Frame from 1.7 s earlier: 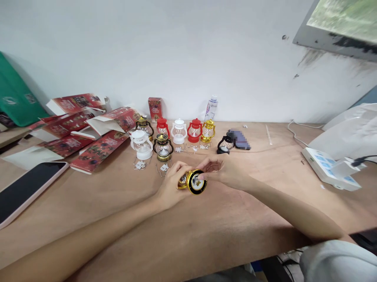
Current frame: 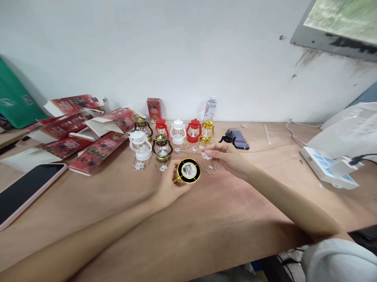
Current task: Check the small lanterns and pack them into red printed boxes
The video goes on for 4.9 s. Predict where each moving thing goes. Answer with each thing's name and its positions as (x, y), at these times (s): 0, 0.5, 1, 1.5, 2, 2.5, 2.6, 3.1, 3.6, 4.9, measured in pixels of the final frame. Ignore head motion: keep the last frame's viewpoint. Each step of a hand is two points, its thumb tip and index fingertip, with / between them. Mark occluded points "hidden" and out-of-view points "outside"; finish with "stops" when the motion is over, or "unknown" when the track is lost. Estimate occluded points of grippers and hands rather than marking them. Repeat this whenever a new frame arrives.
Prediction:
gold mini lantern: (187, 172) (189, 174) (189, 176) (189, 177) (192, 181) (192, 182) (193, 182) (188, 172) stops
white battery cover: (206, 156) (193, 172) (192, 175) (192, 177) (196, 181) (198, 182) (198, 182) (195, 171) (200, 168) (202, 167)
left hand: (192, 181)/(186, 167) (195, 183)/(188, 168) (195, 183)/(188, 169) (195, 185)/(189, 170) (197, 187)/(190, 172) (196, 188)/(188, 175) (196, 188)/(189, 175) (192, 182)/(188, 168) (188, 182)/(184, 165) (194, 182)/(190, 167)
right hand: (204, 154)/(202, 152) (202, 176)/(200, 180) (206, 181)/(197, 186) (202, 183)/(196, 186) (197, 186)/(194, 167) (196, 188)/(193, 173) (195, 188)/(194, 173) (193, 187)/(192, 171) (194, 180)/(199, 170) (206, 155)/(203, 164)

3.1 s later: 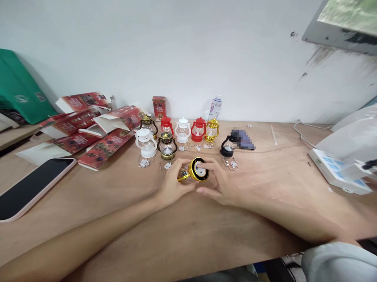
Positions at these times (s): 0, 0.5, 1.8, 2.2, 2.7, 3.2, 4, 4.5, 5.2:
white battery cover: (200, 169) (204, 167) (207, 165) (203, 161) (203, 161) (202, 162) (197, 165) (197, 165) (196, 162)
right hand: (198, 185)/(198, 169) (198, 179)/(203, 169) (211, 154)/(207, 163) (218, 166)/(214, 167) (218, 165)/(214, 168) (219, 167)/(216, 167) (206, 155)/(207, 155) (201, 160)/(200, 164) (201, 158)/(201, 163)

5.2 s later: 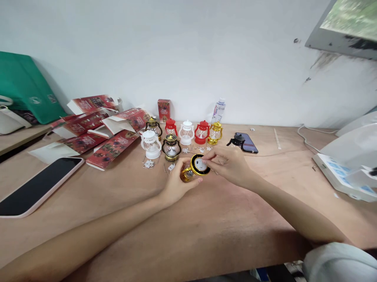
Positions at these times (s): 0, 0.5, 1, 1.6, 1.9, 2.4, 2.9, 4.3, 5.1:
gold mini lantern: (195, 168) (193, 166) (193, 166) (190, 165) (189, 157) (186, 161) (189, 174) (189, 173) (188, 176)
white battery cover: (200, 164) (199, 160) (198, 160) (194, 157) (199, 149) hidden hidden hidden hidden
thin wire lantern handle: (221, 171) (221, 171) (221, 171) (221, 171) (221, 171) (214, 168) (214, 169) (194, 151) (194, 148)
left hand: (202, 179)/(195, 163) (201, 177)/(193, 163) (200, 177)/(192, 163) (198, 175)/(191, 162) (195, 168)/(181, 155) (190, 170)/(179, 146) (190, 180)/(187, 165) (197, 186)/(197, 170) (200, 178)/(198, 171)
right hand: (205, 160)/(205, 165) (203, 161)/(201, 160) (203, 159)/(198, 160) (202, 161)/(197, 164) (214, 153)/(206, 153) (223, 170)/(220, 174) (217, 172)/(216, 170) (196, 150)/(201, 149) (195, 148)/(200, 146)

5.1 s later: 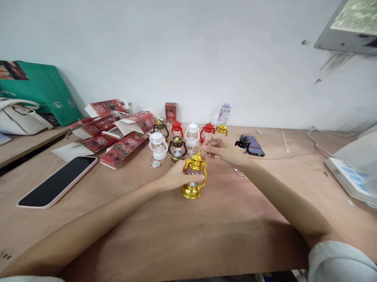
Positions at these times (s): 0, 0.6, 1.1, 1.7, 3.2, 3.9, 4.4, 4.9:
gold mini lantern: (194, 176) (194, 177) (194, 177) (195, 178) (197, 190) (197, 183) (195, 185) (193, 180)
thin wire lantern handle: (200, 149) (200, 149) (200, 149) (202, 148) (206, 161) (204, 155) (202, 159) (203, 156)
left hand: (205, 178)/(203, 172) (206, 178)/(204, 171) (207, 178)/(204, 171) (208, 180)/(204, 175) (211, 197)/(200, 192) (208, 189)/(192, 186) (197, 165)/(191, 179) (195, 161)/(188, 176)
right hand: (200, 149)/(205, 148) (200, 151)/(205, 148) (200, 149)/(205, 148) (205, 143)/(199, 144) (199, 163)/(205, 168) (199, 156)/(206, 161) (198, 156)/(203, 164) (200, 152)/(202, 158)

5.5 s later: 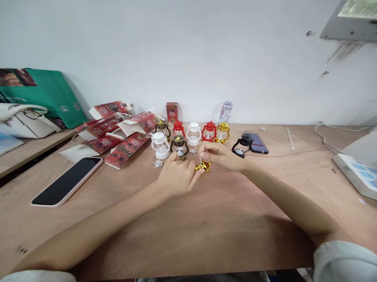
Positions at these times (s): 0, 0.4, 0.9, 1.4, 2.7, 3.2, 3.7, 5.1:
gold mini lantern: (199, 173) (194, 177) (198, 183) (201, 173) (211, 170) (211, 170) (206, 166) (202, 165)
thin wire lantern handle: (201, 158) (198, 155) (199, 161) (210, 146) hidden hidden hidden hidden
left hand: (203, 169)/(190, 171) (197, 163)/(186, 173) (201, 171)/(191, 180) (207, 171)/(198, 173) (207, 176)/(206, 170) (206, 174)/(205, 169) (200, 169)/(200, 168) (196, 168)/(197, 170)
right hand: (199, 154)/(204, 160) (194, 152)/(201, 157) (194, 164)/(203, 166) (211, 148)/(211, 143) unknown

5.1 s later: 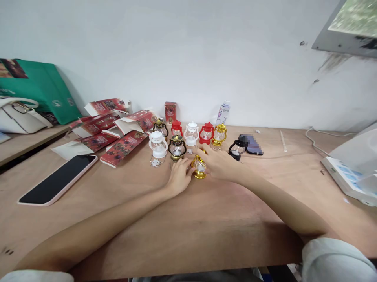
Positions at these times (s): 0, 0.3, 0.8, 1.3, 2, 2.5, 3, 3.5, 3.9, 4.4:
gold mini lantern: (200, 164) (207, 159) (211, 158) (212, 156) (218, 157) stops
bronze mini lantern: (177, 147) (177, 147) (177, 147) (177, 147) (177, 147) (177, 147) (177, 147) (181, 174) (171, 141) (179, 146)
red printed box: (138, 123) (138, 123) (138, 122) (141, 118) (189, 125) (209, 148) (238, 112) (262, 96) (277, 90) (247, 118)
left hand: (193, 168)/(195, 170) (180, 154)/(181, 138) (141, 118)/(127, 108) (154, 118)/(133, 108) (186, 150)/(178, 119) (194, 172)/(193, 123) (190, 173)/(191, 150) (187, 197)/(193, 189) (179, 145)/(183, 138) (182, 137)/(182, 139)
right hand: (208, 163)/(195, 152) (216, 161)/(206, 151) (216, 162)/(210, 153) (209, 154)/(206, 135) (208, 154)/(223, 104) (216, 174)/(248, 127) (243, 121)/(273, 104) (267, 109)/(304, 96) (281, 107)/(322, 90) (252, 128)/(275, 93)

